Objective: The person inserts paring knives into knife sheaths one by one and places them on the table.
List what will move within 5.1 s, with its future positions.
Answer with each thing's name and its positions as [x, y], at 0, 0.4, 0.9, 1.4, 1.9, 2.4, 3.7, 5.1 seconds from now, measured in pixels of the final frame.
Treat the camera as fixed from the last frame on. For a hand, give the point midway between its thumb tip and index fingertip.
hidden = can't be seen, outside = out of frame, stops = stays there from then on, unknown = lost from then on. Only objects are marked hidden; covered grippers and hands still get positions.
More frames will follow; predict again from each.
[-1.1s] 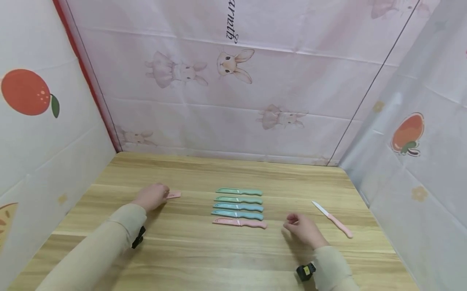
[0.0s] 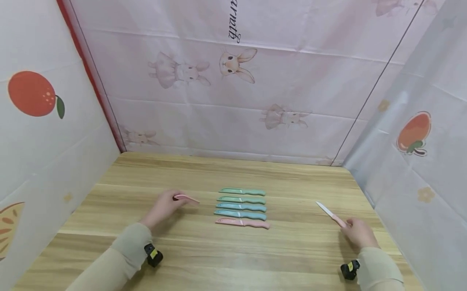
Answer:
pink knife sheath: [187, 198] [205, 208] [215, 216] [218, 217] [223, 222] [226, 223] [227, 225] [228, 227]
pink-handled paring knife: [335, 218] [336, 218] [338, 218] [334, 205] [287, 216] [276, 221] [262, 225] [258, 227]
left hand: [188, 199] [203, 208] [215, 213] [218, 214] [224, 218] [227, 219] [229, 221] [230, 222]

